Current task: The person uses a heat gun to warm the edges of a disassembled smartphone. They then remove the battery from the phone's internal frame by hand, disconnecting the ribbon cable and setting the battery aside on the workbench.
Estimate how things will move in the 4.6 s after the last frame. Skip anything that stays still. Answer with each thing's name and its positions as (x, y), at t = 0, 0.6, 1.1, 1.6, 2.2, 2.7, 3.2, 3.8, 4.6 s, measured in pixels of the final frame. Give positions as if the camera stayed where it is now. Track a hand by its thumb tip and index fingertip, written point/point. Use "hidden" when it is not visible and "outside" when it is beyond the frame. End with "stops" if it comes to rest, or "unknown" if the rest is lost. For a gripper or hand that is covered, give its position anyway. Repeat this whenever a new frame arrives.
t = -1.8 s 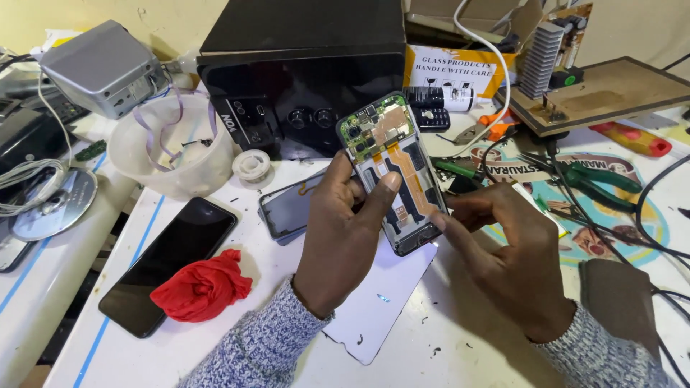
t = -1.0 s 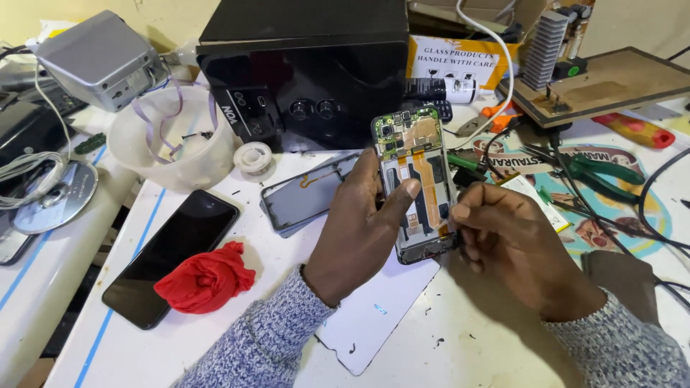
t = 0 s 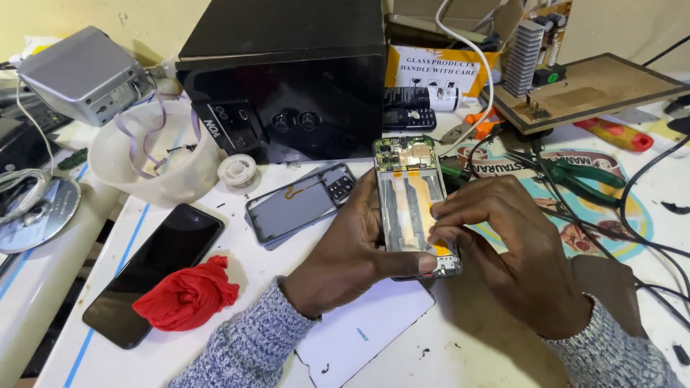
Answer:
opened smartphone frame with circuit board: (416, 207) (419, 204) (416, 208) (432, 210) (436, 210) (431, 209) (444, 213) (435, 220) (416, 208)
clear plastic film: (418, 219) (424, 228) (415, 233) (424, 233) (423, 233) (421, 227) (437, 224) (435, 215) (409, 201)
white display panel: (361, 332) (355, 343) (362, 324) (369, 326) (368, 337) (376, 334) (422, 343) (410, 339) (401, 347)
left hand: (431, 265)/(415, 172) (437, 265)/(410, 157) (430, 282)/(392, 149) (436, 281)/(410, 167) (442, 275)/(423, 171) (433, 273)/(429, 182) (437, 255)/(430, 199) (426, 245)/(439, 208) (420, 217)/(418, 187)
right hand: (444, 231)/(438, 225) (449, 208)/(451, 206) (447, 245)/(423, 229) (432, 241)/(431, 239) (437, 224)/(441, 219) (432, 244)/(416, 229) (436, 219)/(437, 218) (447, 202)/(449, 202) (428, 222)/(430, 212)

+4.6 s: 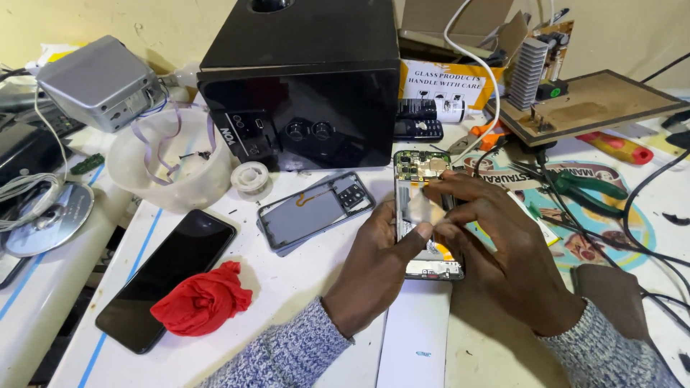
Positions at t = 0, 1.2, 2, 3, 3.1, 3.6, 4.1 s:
opened smartphone frame with circuit board: (427, 216) (442, 232) (448, 234) (437, 239) (449, 260) stops
clear plastic film: (423, 208) (454, 211) (455, 223) (463, 221) (474, 236) (473, 233) (458, 227)
left hand: (432, 224)/(429, 195) (443, 241)/(450, 212) (447, 252)/(445, 248) (438, 255)/(439, 217) (424, 251)/(431, 216) (424, 233)/(428, 181) (445, 244)/(425, 182)
right hand: (441, 229)/(442, 220) (479, 199)/(477, 195) (452, 221)/(445, 213) (463, 226)/(455, 214) (444, 242)/(449, 224) (442, 234)/(461, 226) (442, 230)/(463, 229)

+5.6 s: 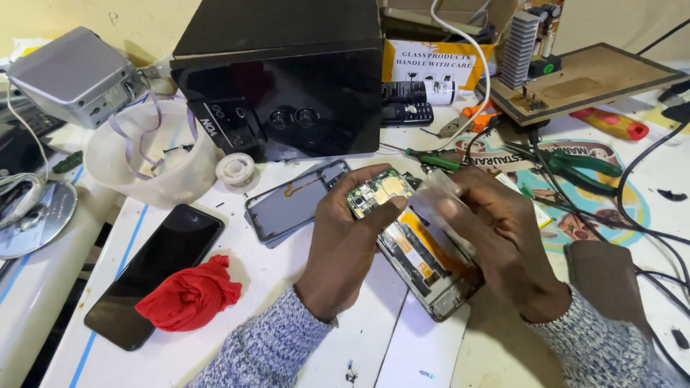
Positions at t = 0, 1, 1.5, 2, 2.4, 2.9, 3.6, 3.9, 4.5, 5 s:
opened smartphone frame with circuit board: (416, 242) (391, 221) (390, 223) (383, 217) (386, 223) (380, 226) (375, 222) (375, 221) (391, 234) (391, 238)
clear plastic film: (437, 197) (431, 173) (421, 177) (422, 180) (417, 183) (465, 137) (462, 159) (415, 165) hidden hidden
left hand: (407, 200)/(390, 169) (370, 172)/(363, 156) (366, 167)/(348, 155) (408, 206)/(386, 164) (403, 216)/(390, 169) (397, 225)/(403, 190) (409, 211)/(397, 192) (395, 192)/(394, 199) (359, 162)/(432, 194) (367, 177)/(444, 196)
right hand: (449, 195)/(445, 212) (407, 173)/(411, 179) (403, 179)/(409, 179) (403, 185)/(402, 178) (410, 191)/(399, 183) (442, 144)/(438, 152) (461, 161)/(477, 153) (464, 160)/(461, 143) (403, 207)/(434, 202) (402, 210)/(431, 212)

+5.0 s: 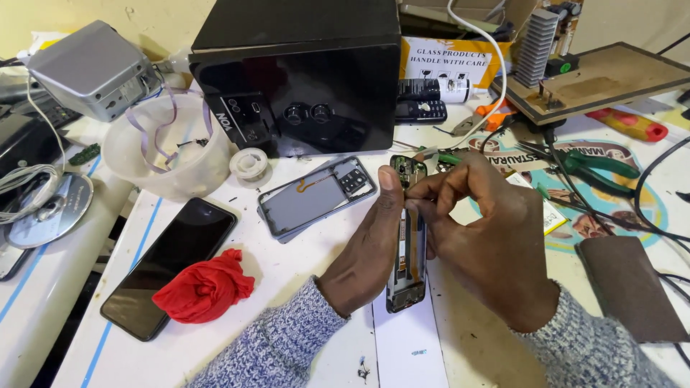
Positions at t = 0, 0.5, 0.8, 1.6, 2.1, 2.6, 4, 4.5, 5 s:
opened smartphone frame with circuit board: (408, 234) (407, 234) (409, 237) (413, 212) (421, 206) (418, 211) (387, 205) (376, 198) (361, 192)
left hand: (386, 172)/(461, 193) (387, 170)/(441, 162) (391, 172)/(440, 168) (364, 161)/(433, 155) (397, 180)/(435, 149) (375, 165)/(438, 146) (337, 143)/(422, 195) (319, 143)/(411, 172) (298, 144)/(365, 130)
right hand: (417, 206)/(447, 209) (412, 206)/(440, 209) (423, 211)/(436, 204) (412, 198)/(455, 193) (417, 198)/(464, 199) (411, 197)/(440, 176) (410, 222)/(423, 213) (434, 201)/(440, 179) (375, 258)/(391, 189)

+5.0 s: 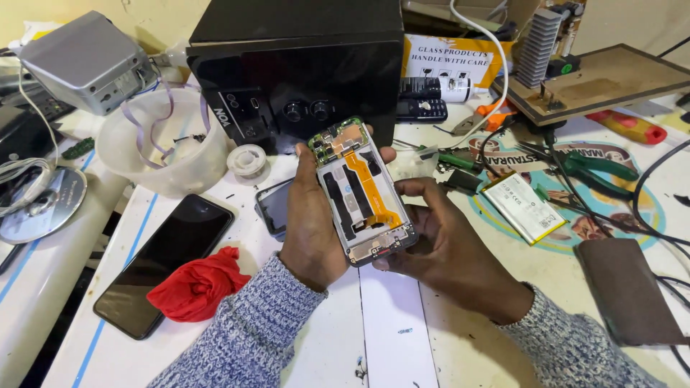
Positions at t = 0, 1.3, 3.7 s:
opened smartphone frame with circuit board: (362, 192) (377, 182) (424, 163)
left hand: (299, 142)/(367, 129) (335, 156)/(376, 142) unknown
right hand: (376, 260)/(392, 190) (388, 249)/(400, 174) (441, 239)/(434, 168)

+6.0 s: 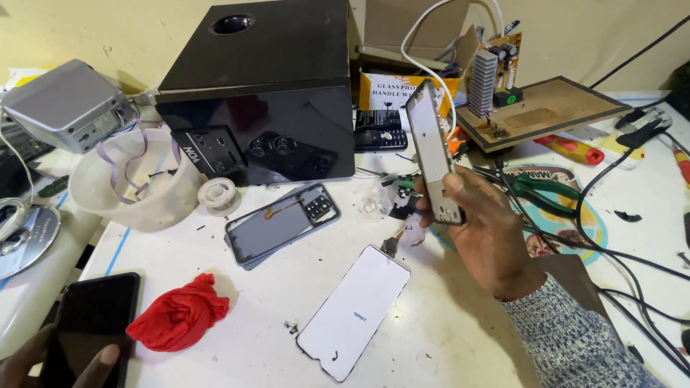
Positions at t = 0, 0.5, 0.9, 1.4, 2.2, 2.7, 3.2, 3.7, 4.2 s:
opened smartphone frame with circuit board: (434, 154) (414, 174) (372, 194) (366, 200) (375, 216) (373, 209) (370, 209) (371, 210) (353, 229)
right hand: (454, 179)/(425, 168) (402, 236)/(443, 163) (407, 231)/(402, 199) (386, 245)/(402, 191) (396, 234)/(399, 231) (448, 191)/(429, 181) (414, 214)/(407, 203) (392, 235)/(399, 229) (379, 246)/(383, 243)

